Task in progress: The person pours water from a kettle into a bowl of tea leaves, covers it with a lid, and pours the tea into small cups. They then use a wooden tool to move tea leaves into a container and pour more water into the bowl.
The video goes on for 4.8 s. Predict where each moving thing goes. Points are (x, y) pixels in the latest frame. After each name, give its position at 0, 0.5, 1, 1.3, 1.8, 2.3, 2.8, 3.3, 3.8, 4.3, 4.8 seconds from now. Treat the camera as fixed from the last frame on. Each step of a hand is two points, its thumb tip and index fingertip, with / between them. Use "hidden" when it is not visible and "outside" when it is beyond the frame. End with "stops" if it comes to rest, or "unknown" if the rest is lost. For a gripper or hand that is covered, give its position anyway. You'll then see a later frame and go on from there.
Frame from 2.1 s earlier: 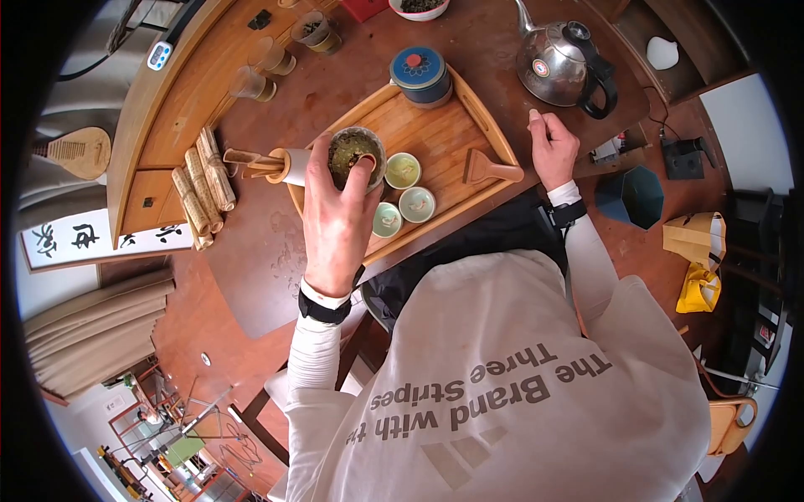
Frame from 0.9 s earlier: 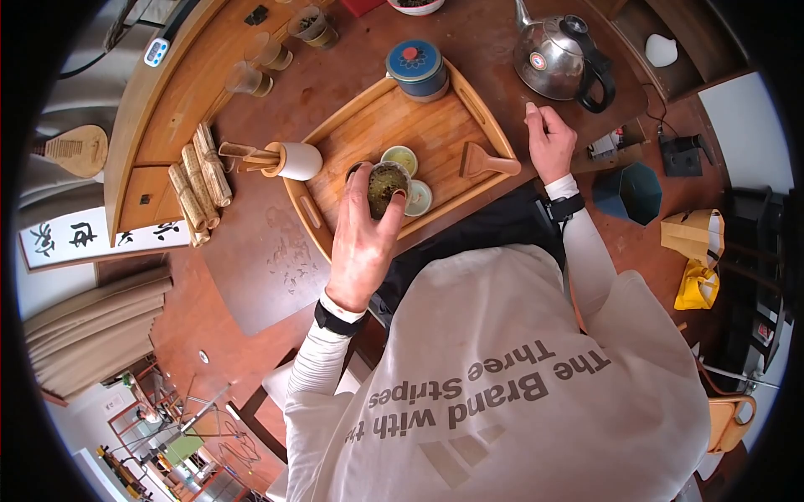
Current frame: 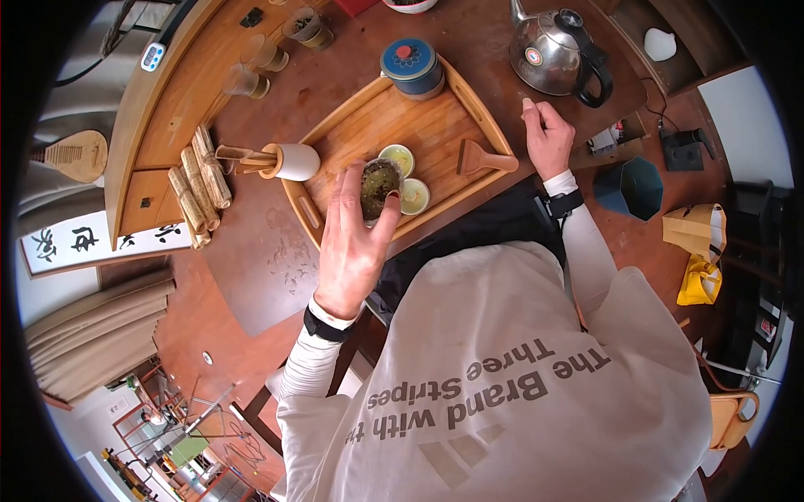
green patterned lidded tea bowl (gaiwan): (378, 188) (374, 189) (343, 196) (340, 214) (334, 211) (323, 211) (329, 210) (349, 208) (344, 203) (340, 124) (343, 126)
left hand: (381, 220)/(388, 197) (378, 219)/(384, 197) (370, 219)/(338, 200) (360, 234)/(347, 218) (344, 236)/(341, 218) (332, 235)/(330, 219) (337, 237)/(339, 219) (351, 232)/(355, 216) (361, 226)/(347, 207) (358, 135)/(328, 127) (356, 133)/(331, 126)

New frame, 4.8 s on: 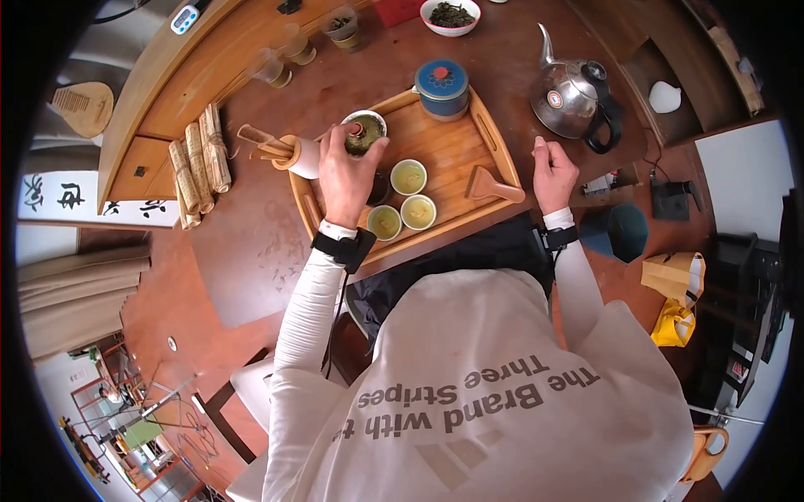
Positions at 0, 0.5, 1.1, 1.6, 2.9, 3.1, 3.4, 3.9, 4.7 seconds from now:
bamboo tea tongs: (260, 138) (260, 138) (260, 138) (260, 138) (248, 147) (168, 186) (284, 235) (387, 247) (380, 235)
left hand: (378, 142)/(354, 130) (359, 148)/(353, 135) (343, 231)/(340, 227) (280, 172)/(250, 160) (236, 147)/(233, 143) (153, 199)/(146, 193) (244, 243)/(244, 243) (353, 235)/(350, 223) (353, 231)/(355, 217)
right hand: (538, 140)/(538, 152) (537, 140)/(537, 151) (534, 140)/(535, 151) (533, 139)/(534, 150) (535, 139)/(535, 152) (537, 140)/(536, 152) (493, 178)/(505, 145) (410, 271)/(409, 245) (406, 259)/(404, 249)

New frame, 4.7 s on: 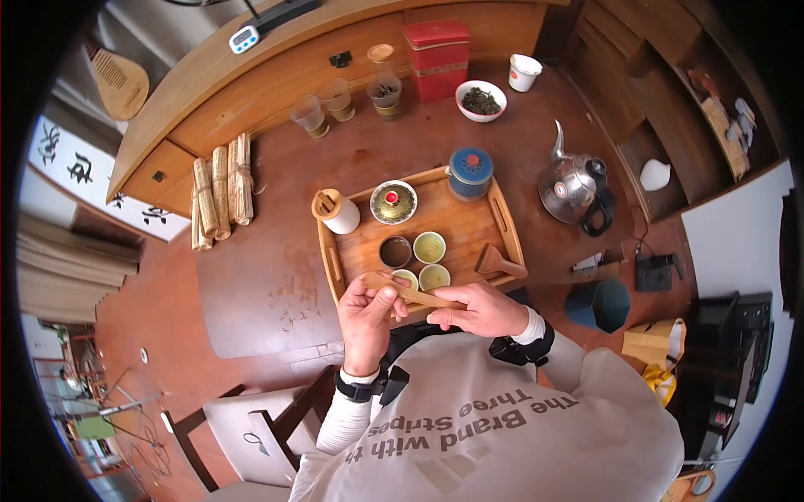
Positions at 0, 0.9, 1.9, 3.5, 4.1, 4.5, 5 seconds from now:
bamboo tea tongs: (412, 294) (434, 285) (451, 246) stops
left hand: (391, 287)/(392, 276) (415, 286)/(409, 276) (340, 278)/(336, 268) (337, 271)/(336, 265) stops
right hand: (432, 316)/(428, 308) (460, 297)/(447, 300) (477, 267)/(472, 262) (478, 249)/(472, 245) (480, 251)/(460, 243) stops

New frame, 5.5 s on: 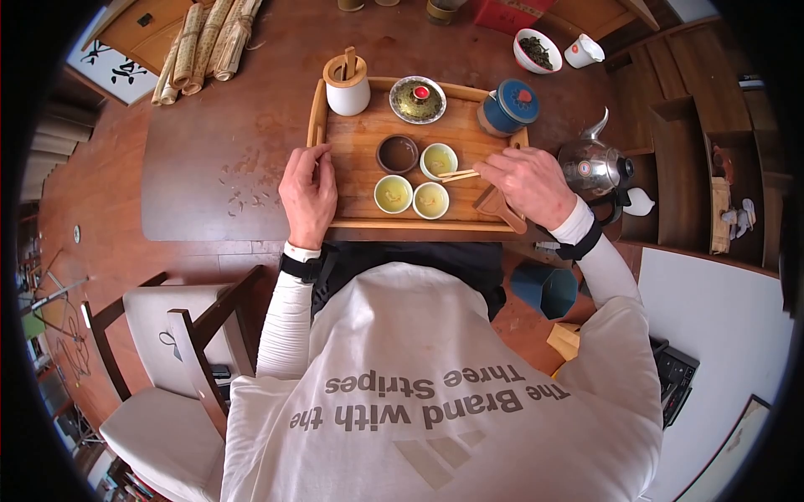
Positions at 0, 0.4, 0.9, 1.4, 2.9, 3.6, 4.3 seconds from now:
bamboo tea tongs: (467, 173) (472, 168) (431, 167) (428, 162) (470, 177) (462, 180) (457, 211)
small pale green teacup: (438, 162) (440, 155) (395, 155) (390, 149) (439, 154) stops
right hand: (499, 180)/(485, 166) (507, 178)/(492, 162) (461, 169)/(450, 159) (447, 169)/(438, 159) (507, 185)/(489, 164) (493, 194)/(476, 171) (493, 216)/(472, 204)

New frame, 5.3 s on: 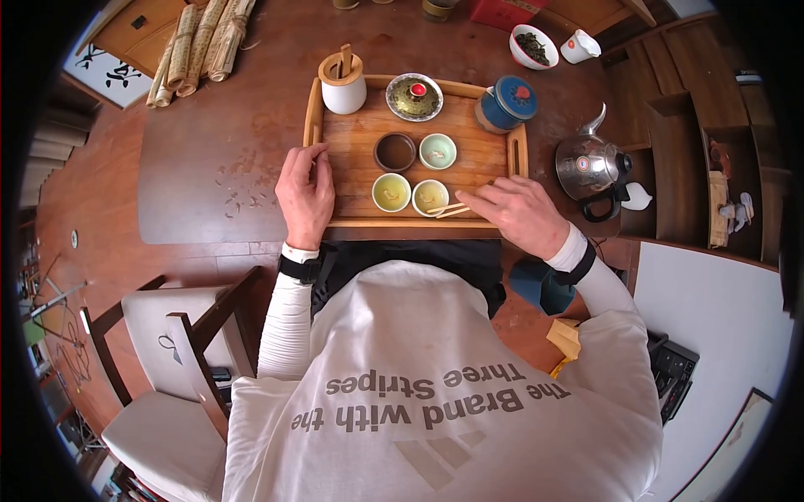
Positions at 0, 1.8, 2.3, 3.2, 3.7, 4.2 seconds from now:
bamboo tea tongs: (457, 208) (430, 152) (431, 155) (463, 203) (434, 201) (423, 201)
small pale green teacup: (431, 198) (396, 142) (397, 145) (434, 190) stops
right hand: (490, 214)/(468, 199) (450, 162)/(440, 152) (452, 167)/(442, 158) (493, 209)/(485, 198) (472, 203)/(455, 189) (457, 203)/(444, 191)

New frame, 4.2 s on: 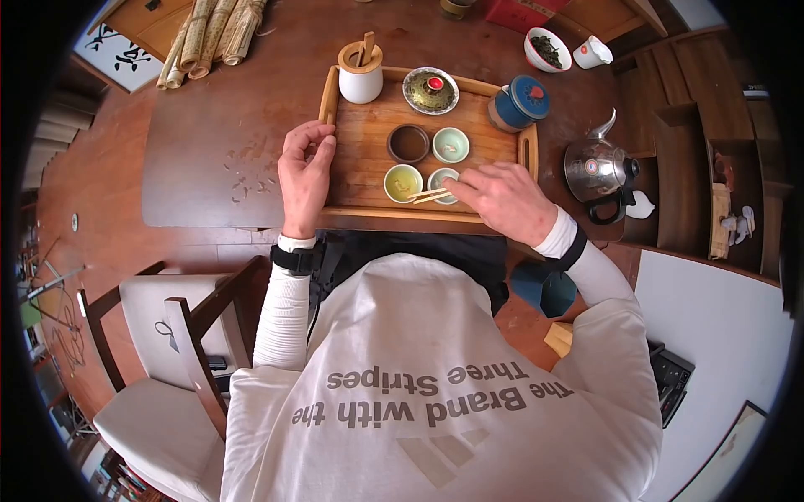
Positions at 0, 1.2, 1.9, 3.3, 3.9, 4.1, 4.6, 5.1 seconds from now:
bamboo tea tongs: (436, 193) (431, 178) (455, 142) (442, 196) (548, 180) (540, 169) outside (366, 2)
small pale green teacup: (403, 183) (397, 166) (415, 127) (410, 185) stops
left hand: (330, 139)/(331, 129) (330, 140)/(331, 131) (329, 142)/(331, 132) (385, 156)/(380, 125) (424, 162)/(414, 123) (424, 160)/(412, 123) (417, 166)/(398, 121) (422, 164)/(401, 122)
right hand: (470, 197)/(457, 184) (462, 180)/(450, 170) (469, 156)/(455, 148) (475, 199)/(468, 190) (563, 201)/(562, 189) (556, 188)/(557, 173) outside/(409, 6) (356, 21)/(374, 19)

